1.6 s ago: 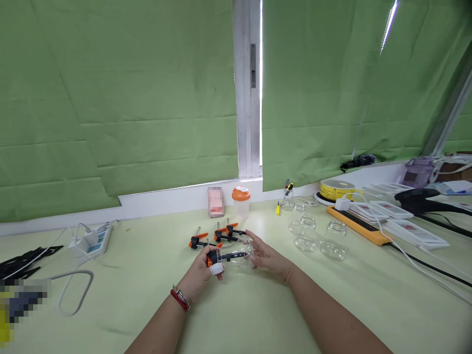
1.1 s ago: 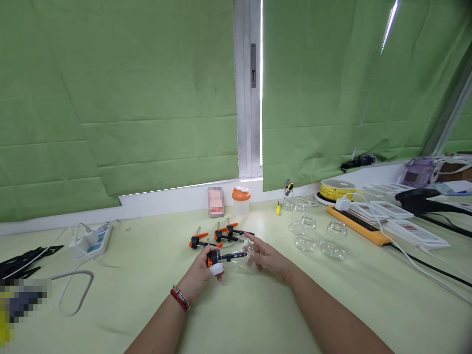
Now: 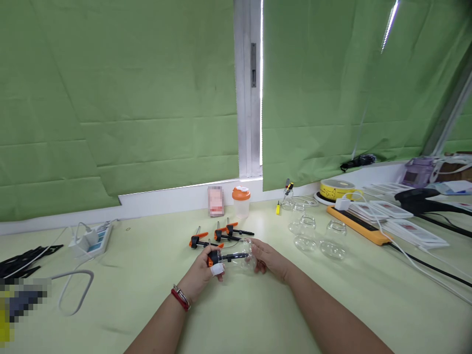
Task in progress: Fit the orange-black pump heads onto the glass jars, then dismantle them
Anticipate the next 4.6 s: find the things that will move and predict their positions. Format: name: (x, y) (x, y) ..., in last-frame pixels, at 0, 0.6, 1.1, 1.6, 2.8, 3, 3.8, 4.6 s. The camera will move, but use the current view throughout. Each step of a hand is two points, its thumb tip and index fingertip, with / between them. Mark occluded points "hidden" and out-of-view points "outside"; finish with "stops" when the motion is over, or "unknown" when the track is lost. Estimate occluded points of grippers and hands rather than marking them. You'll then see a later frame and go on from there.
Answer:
orange-black pump head: (216, 258) (215, 256) (215, 256) (215, 257) (215, 245) (224, 249) (178, 241) (148, 241)
clear glass jar: (239, 257) (237, 255) (238, 255) (238, 255) (230, 269) (228, 274) (185, 264) (155, 261)
left hand: (226, 264)/(222, 251) (224, 262)/(221, 251) (224, 262)/(220, 252) (224, 262)/(220, 253) (224, 256)/(218, 239) (230, 263)/(226, 241) (189, 251)/(183, 243) (167, 245)/(131, 247)
right hand: (252, 244)/(244, 239) (250, 251)/(245, 233) (249, 248)/(244, 234) (249, 247)/(244, 236) (234, 290)/(233, 253) (233, 297)/(232, 264) (236, 289)/(230, 261) (246, 265)/(243, 251)

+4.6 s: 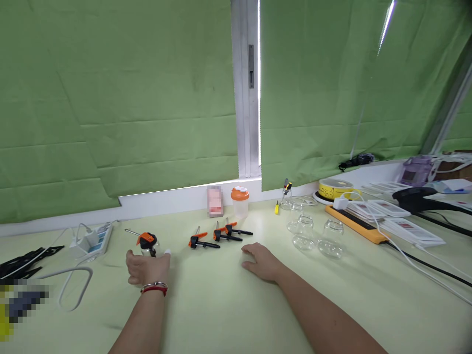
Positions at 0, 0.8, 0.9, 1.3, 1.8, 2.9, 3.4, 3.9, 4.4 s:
orange-black pump head: (196, 242) (197, 241) (196, 242) (198, 253) (203, 260) (203, 261) (205, 258) (204, 256) (212, 258)
clear glass jar: (304, 234) (304, 234) (304, 234) (304, 234) (304, 229) (261, 236) (259, 243) (255, 250) (246, 257)
left hand: (166, 246)/(131, 247) (201, 256)/(201, 243) (200, 257)/(201, 245) (197, 259)/(200, 260) (200, 265)/(203, 267) (208, 272)/(208, 253) (212, 270)/(209, 255) (213, 266)/(209, 251) (221, 271)/(217, 254)
right hand: (244, 264)/(242, 250) (244, 265)/(241, 255) (244, 266)/(241, 255) (270, 230)/(277, 216) (293, 229)/(312, 220) (259, 252)/(264, 229) (266, 260)/(260, 232) (267, 264)/(255, 237) (258, 274)/(246, 242)

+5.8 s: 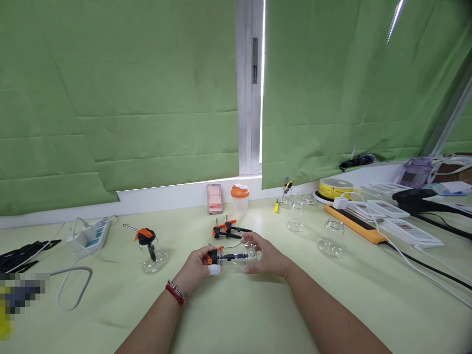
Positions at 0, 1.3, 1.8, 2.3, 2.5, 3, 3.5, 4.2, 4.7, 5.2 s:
right hand: (247, 273)/(243, 238) (246, 259)/(245, 237) (248, 258)/(241, 240) (247, 245)/(243, 250) (248, 247)/(244, 236) (250, 258)/(243, 237) (249, 250)/(244, 240) (249, 245)/(243, 239) (250, 259)/(243, 234) (250, 248)/(243, 243)

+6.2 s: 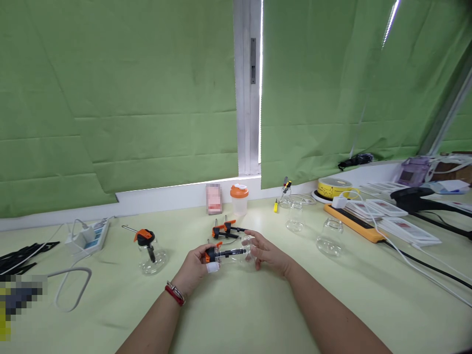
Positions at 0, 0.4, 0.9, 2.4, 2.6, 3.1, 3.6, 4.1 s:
right hand: (250, 247)/(245, 233) (249, 249)/(245, 238) (250, 242)/(245, 247) (251, 241)/(246, 245) (251, 240)/(246, 247) (251, 240)/(243, 242) (249, 255)/(243, 233) (249, 248)/(242, 237)

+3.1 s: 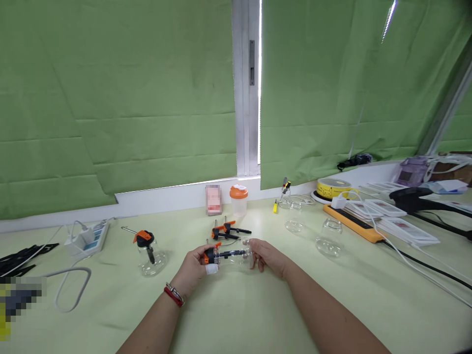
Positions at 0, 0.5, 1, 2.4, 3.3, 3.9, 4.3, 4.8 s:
right hand: (250, 241)/(243, 242) (249, 255)/(243, 233) (248, 249)/(242, 238) (247, 253)/(242, 231) (249, 239)/(244, 249) (249, 248)/(242, 232) (250, 241)/(242, 242) (251, 239)/(244, 250)

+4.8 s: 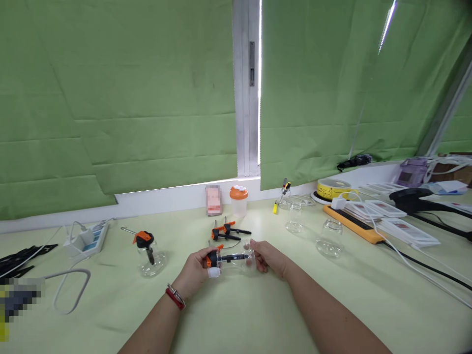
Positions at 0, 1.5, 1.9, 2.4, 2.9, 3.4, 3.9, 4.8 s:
right hand: (251, 239)/(244, 251) (248, 246)/(242, 236) (249, 242)/(242, 247) (249, 239)/(244, 250) (249, 240)/(241, 248) (248, 253)/(243, 234) (249, 242)/(243, 249) (248, 252)/(242, 233)

